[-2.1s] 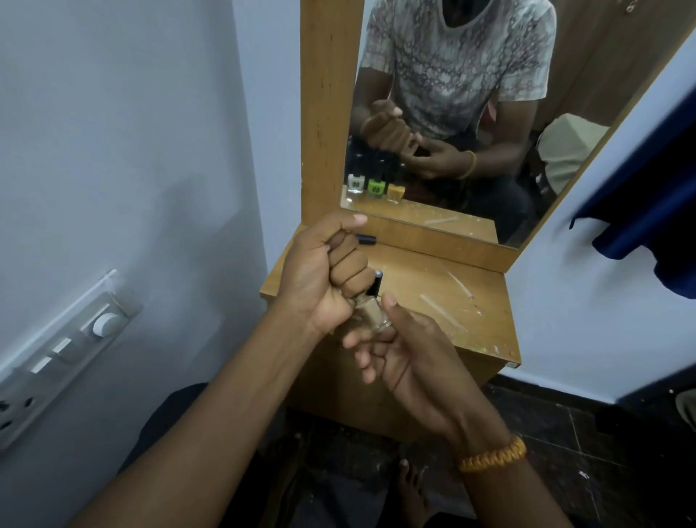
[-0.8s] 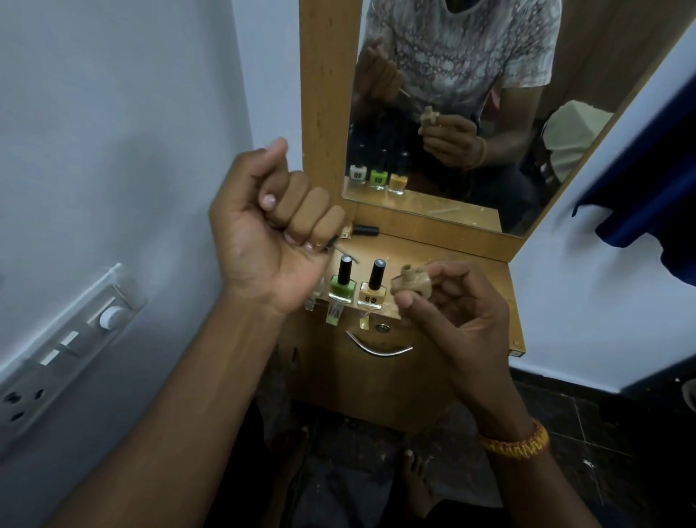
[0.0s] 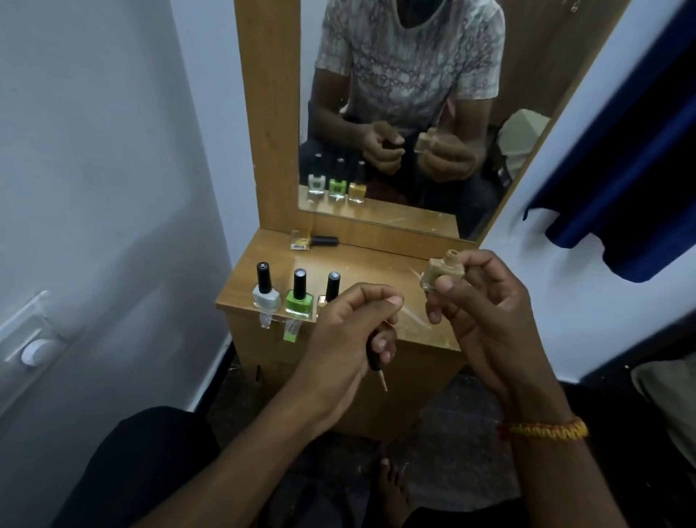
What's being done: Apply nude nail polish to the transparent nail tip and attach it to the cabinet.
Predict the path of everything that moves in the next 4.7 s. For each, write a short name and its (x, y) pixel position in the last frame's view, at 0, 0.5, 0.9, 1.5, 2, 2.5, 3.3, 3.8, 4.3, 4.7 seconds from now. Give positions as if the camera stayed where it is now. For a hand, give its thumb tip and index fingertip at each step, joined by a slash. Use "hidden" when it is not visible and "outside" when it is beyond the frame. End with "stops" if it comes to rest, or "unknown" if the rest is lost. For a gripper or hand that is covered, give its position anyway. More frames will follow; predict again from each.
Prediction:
nude nail polish bottle: (444, 272) (413, 293) (407, 287) (429, 290) (415, 287) (427, 282) stops
black polish cap with brush: (374, 354) (386, 361) (392, 348) (429, 341) (506, 264) (506, 270) (453, 302) (440, 310) (452, 303) (454, 307)
left hand: (394, 306)/(402, 302) (412, 314)/(417, 288) (400, 289)/(413, 277) (419, 291)/(440, 282) (424, 294)/(417, 272) (435, 286)/(425, 266) (404, 334)/(412, 317) (406, 332)/(410, 317) (396, 340)/(408, 319) (400, 338)/(414, 314)
right hand: (437, 283)/(449, 267) (420, 311)/(421, 294) (419, 337)/(418, 331) (431, 346)/(420, 343) (506, 263)/(495, 264) (509, 268)/(499, 269) (460, 306)/(450, 295) (449, 313)/(436, 302) (458, 307)/(448, 296) (460, 310)/(448, 300)

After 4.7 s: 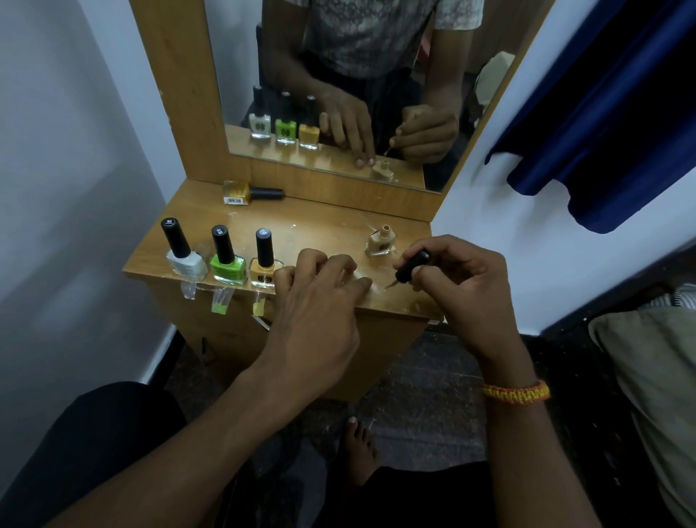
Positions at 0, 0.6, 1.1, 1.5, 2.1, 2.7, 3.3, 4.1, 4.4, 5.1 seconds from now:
black polish cap with brush: (412, 267) (412, 261) (398, 271) (397, 274) (398, 269) (403, 264) (410, 265) (432, 209) (408, 199) (397, 212)
left hand: (351, 304)/(368, 276) (353, 301)/(371, 272) (352, 304)/(369, 278) (354, 303)/(370, 274) (356, 301)/(372, 269) (358, 298)/(374, 264) (351, 305)/(369, 276) (362, 261)/(376, 244) (388, 240)/(371, 215) (391, 241)/(386, 223)
right hand: (419, 270)/(405, 259) (419, 266)/(407, 255) (402, 273)/(390, 265) (402, 273)/(391, 266) (402, 270)/(391, 263) (407, 264)/(396, 256) (411, 262)/(401, 257) (440, 213)/(436, 198) (410, 200)/(412, 188) (394, 213)/(394, 188)

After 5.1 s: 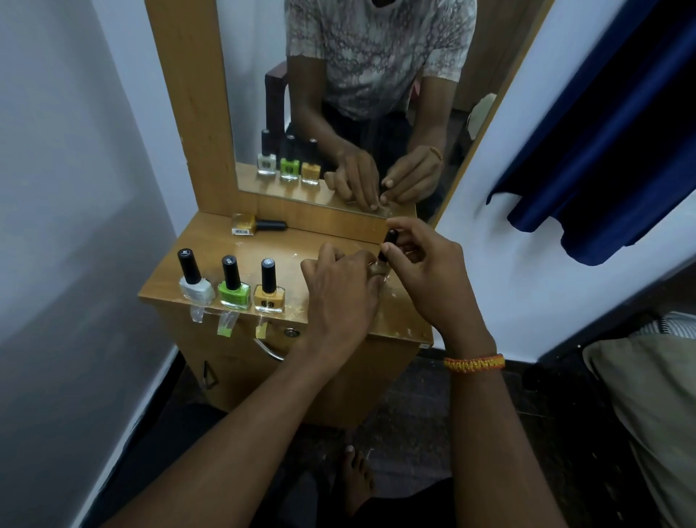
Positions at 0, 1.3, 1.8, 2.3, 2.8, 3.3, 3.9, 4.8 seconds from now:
nude nail polish bottle: (378, 269) (403, 279) (397, 275) (410, 291) (403, 288) (404, 294) (401, 293) (400, 273)
black polish cap with brush: (388, 244) (419, 258) (419, 256) (436, 270) (434, 276) (425, 281) (428, 276) (425, 246)
left hand: (383, 270)/(378, 254) (398, 287)/(398, 263) (391, 285)/(389, 259) (404, 296)/(406, 279) (395, 297)/(398, 274) (399, 299)/(401, 280) (392, 295)/(395, 278) (378, 272)/(381, 248)
right hand: (386, 245)/(385, 222) (415, 270)/(413, 255) (401, 255)/(413, 262) (412, 251)/(430, 294) (411, 278)/(411, 277) (417, 249)/(419, 272) (412, 277)/(415, 281) (422, 257)/(414, 244)

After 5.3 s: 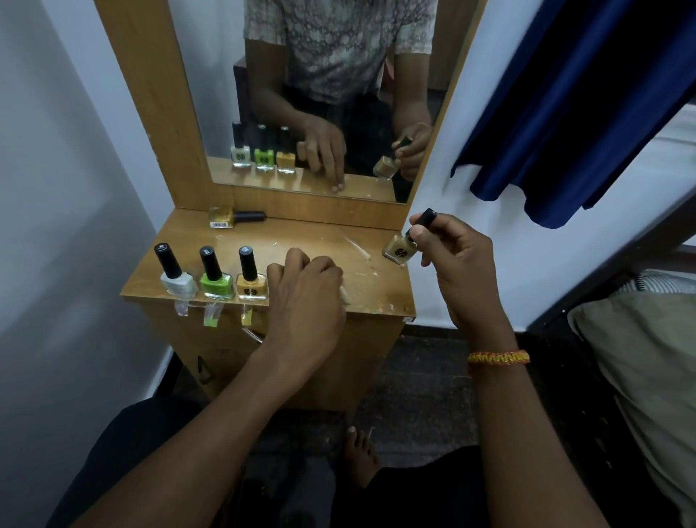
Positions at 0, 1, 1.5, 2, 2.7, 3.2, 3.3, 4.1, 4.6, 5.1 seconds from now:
nude nail polish bottle: (399, 249) (318, 288) (312, 289) (317, 289) (289, 288) (275, 287) (274, 288) (282, 291) (284, 284) (283, 284)
black polish cap with brush: (422, 223) (327, 260) (316, 266) (321, 265) (291, 264) (277, 265) (275, 265) (282, 267) (283, 259) (282, 262)
transparent nail tip: (345, 295) (321, 317) (319, 318) (319, 310) (290, 316) (275, 320) (276, 321) (281, 318) (280, 313) (278, 311)
left hand: (335, 285)/(342, 272) (287, 331)/(311, 347) (321, 364)/(338, 323) (307, 355)/(325, 316) (273, 349)/(274, 328) (263, 347)/(264, 329) (264, 345)/(264, 329) (259, 339)/(263, 327) (260, 340)/(265, 327) (256, 336)/(266, 322)
right hand: (418, 231)/(414, 221) (329, 270)/(321, 261) (317, 287)/(315, 278) (325, 300)/(311, 271) (296, 300)/(287, 275) (283, 302)/(279, 285) (280, 302)/(279, 287) (287, 300)/(281, 279) (289, 294)/(287, 272) (287, 291)/(284, 272)

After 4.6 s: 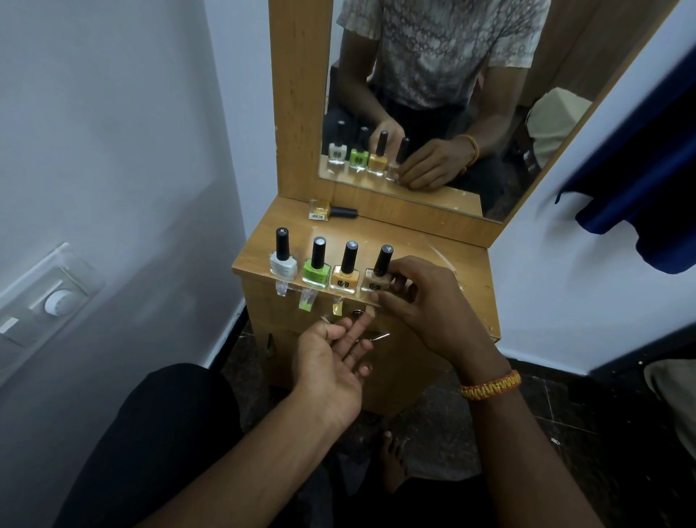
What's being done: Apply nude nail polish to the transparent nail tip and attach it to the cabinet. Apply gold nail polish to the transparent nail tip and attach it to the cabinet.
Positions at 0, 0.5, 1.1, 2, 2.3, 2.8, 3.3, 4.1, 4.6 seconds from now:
gold nail polish bottle: (329, 211) (329, 211) (329, 211) (329, 211) (329, 211) (323, 210) (359, 224) (465, 327) (455, 316)
left hand: (349, 332)/(355, 321) (346, 327)/(356, 316) (344, 328)/(353, 317) (415, 383)/(431, 373) (451, 371)/(455, 374) (436, 366)/(441, 375) (445, 367)/(448, 371) (477, 344)/(458, 298) (460, 330)/(454, 291)
right hand: (379, 294)/(380, 273) (379, 291)/(378, 272) (374, 296)/(377, 281) (441, 271)/(430, 257) (465, 250)/(456, 243) (330, 217)/(318, 204) (370, 227)/(366, 215) (473, 281)/(477, 301) (471, 275)/(468, 318)

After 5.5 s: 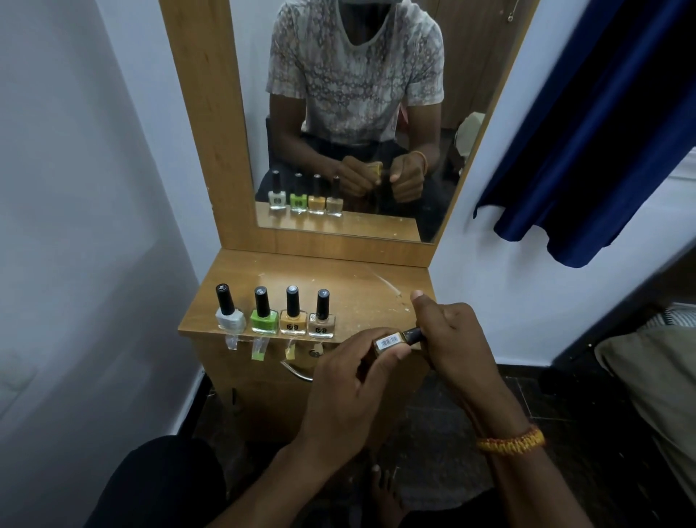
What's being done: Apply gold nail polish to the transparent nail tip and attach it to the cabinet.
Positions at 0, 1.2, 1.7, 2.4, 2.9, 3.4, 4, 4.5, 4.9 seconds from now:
gold nail polish bottle: (396, 341) hidden (258, 429) (275, 389) (322, 348) (342, 330) (339, 333) (347, 313) (339, 307)

